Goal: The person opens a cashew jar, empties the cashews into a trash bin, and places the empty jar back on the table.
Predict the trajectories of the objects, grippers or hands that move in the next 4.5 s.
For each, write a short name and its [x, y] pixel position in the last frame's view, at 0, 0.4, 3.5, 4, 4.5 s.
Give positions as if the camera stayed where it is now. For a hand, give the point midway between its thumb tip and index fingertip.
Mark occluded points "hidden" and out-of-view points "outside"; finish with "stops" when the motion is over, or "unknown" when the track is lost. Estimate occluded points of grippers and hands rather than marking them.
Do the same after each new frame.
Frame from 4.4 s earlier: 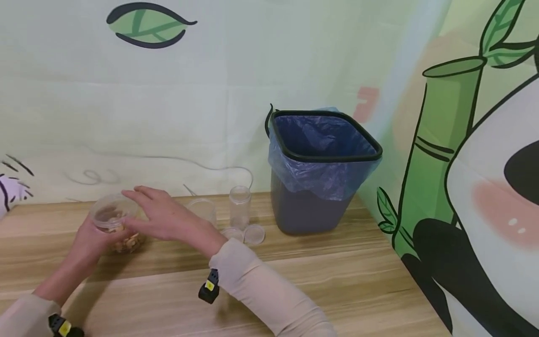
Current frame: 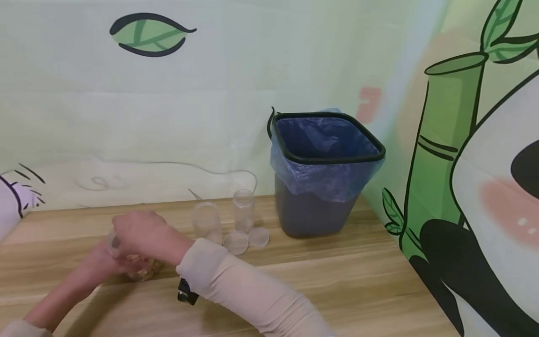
right hand: [132, 241] [131, 242] [114, 243] [117, 238] [123, 238]

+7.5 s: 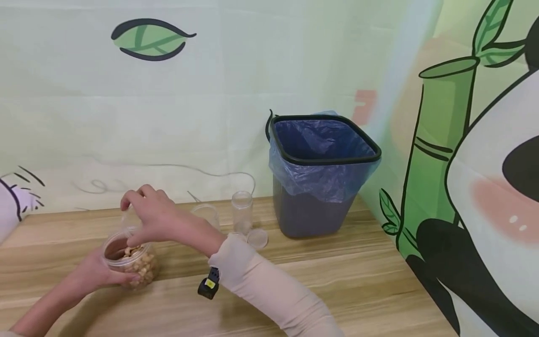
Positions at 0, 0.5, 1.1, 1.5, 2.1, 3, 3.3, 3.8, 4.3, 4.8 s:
large clear plastic jar: [131, 259] [110, 261] [107, 262] [107, 261] [107, 262] [108, 262] [108, 263] [107, 262] [111, 259] [117, 239]
large clear jar lid: [135, 219] [136, 237] [155, 250] [154, 254] [155, 254] [160, 249] stops
cashews: [139, 265] [118, 266] [116, 266] [115, 265] [115, 266] [116, 266] [116, 267] [115, 267] [119, 263] [122, 245]
left hand: [146, 248] [132, 252] [126, 254] [125, 253] [125, 253] [126, 253] [126, 255] [127, 253] [129, 250] [133, 230]
right hand: [135, 223] [140, 239] [155, 247] [157, 256] [157, 248] [162, 200] [199, 179] [303, 163] [368, 165] [364, 160]

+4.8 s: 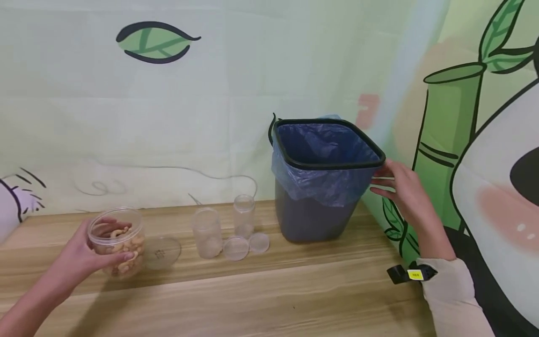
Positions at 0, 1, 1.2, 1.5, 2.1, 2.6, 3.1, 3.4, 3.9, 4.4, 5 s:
large clear plastic jar: [118, 242] [183, 200] [198, 193] [208, 181] [228, 158] [244, 140] [258, 130] [266, 127] [264, 112] [266, 113] [288, 130]
cashews: [123, 248] [182, 209] [194, 204] [204, 193] [221, 168] [235, 147] [250, 136] [260, 134] [263, 123] [267, 122] [289, 139]
left hand: [134, 232] [193, 190] [205, 185] [214, 176] [234, 154] [248, 141] [262, 134] [270, 132] [270, 119] [273, 119] [288, 133]

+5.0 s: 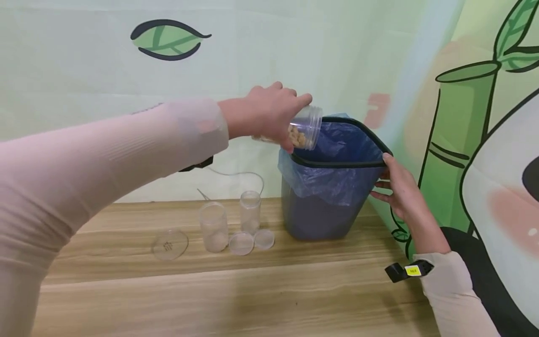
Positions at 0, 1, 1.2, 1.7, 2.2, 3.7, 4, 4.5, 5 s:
large clear plastic jar: [295, 128] [296, 132] [295, 131] [297, 129] [302, 126] [312, 129] [319, 130] [312, 129] [293, 126]
cashews: [296, 137] [292, 140] [291, 138] [293, 139] [296, 134] [303, 137] [316, 143] [303, 139] [287, 135]

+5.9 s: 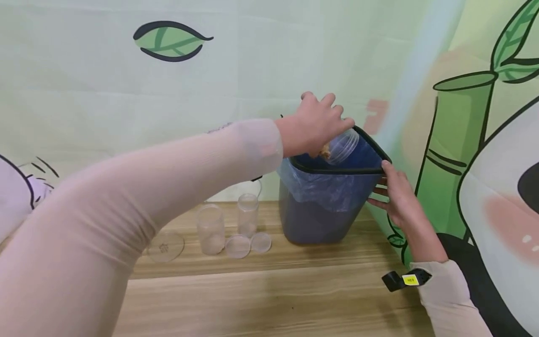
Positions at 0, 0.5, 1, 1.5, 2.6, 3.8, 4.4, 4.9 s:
large clear plastic jar: [337, 143] [316, 135] [300, 132] [315, 133] [321, 135] [279, 129] [243, 144] [207, 163]
cashews: [325, 151] [305, 144] [289, 140] [309, 149] hidden hidden hidden hidden
left hand: [322, 143] [303, 136] [290, 131] [302, 132] [312, 138] [280, 129] [247, 143] [213, 161]

